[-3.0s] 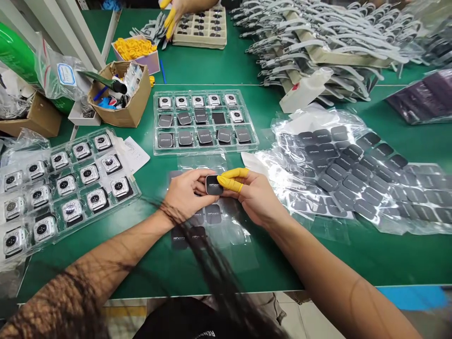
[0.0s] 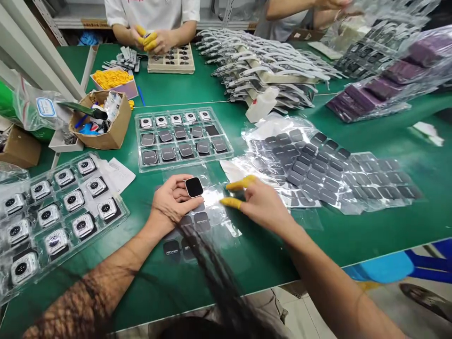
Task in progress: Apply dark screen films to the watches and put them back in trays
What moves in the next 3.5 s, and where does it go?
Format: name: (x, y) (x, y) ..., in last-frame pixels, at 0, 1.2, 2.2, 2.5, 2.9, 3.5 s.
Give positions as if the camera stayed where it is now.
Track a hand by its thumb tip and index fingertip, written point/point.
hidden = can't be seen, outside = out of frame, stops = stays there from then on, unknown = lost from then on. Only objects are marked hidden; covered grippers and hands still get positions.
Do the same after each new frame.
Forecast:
silver smartwatch body: (194, 186) (203, 180) (203, 190) stops
dark screen film: (190, 247) (188, 234) (195, 191) (197, 195) (199, 195) (199, 191)
left hand: (205, 200)/(193, 180) (206, 202)/(196, 181) (208, 207)/(200, 184) (207, 209)/(204, 186) stops

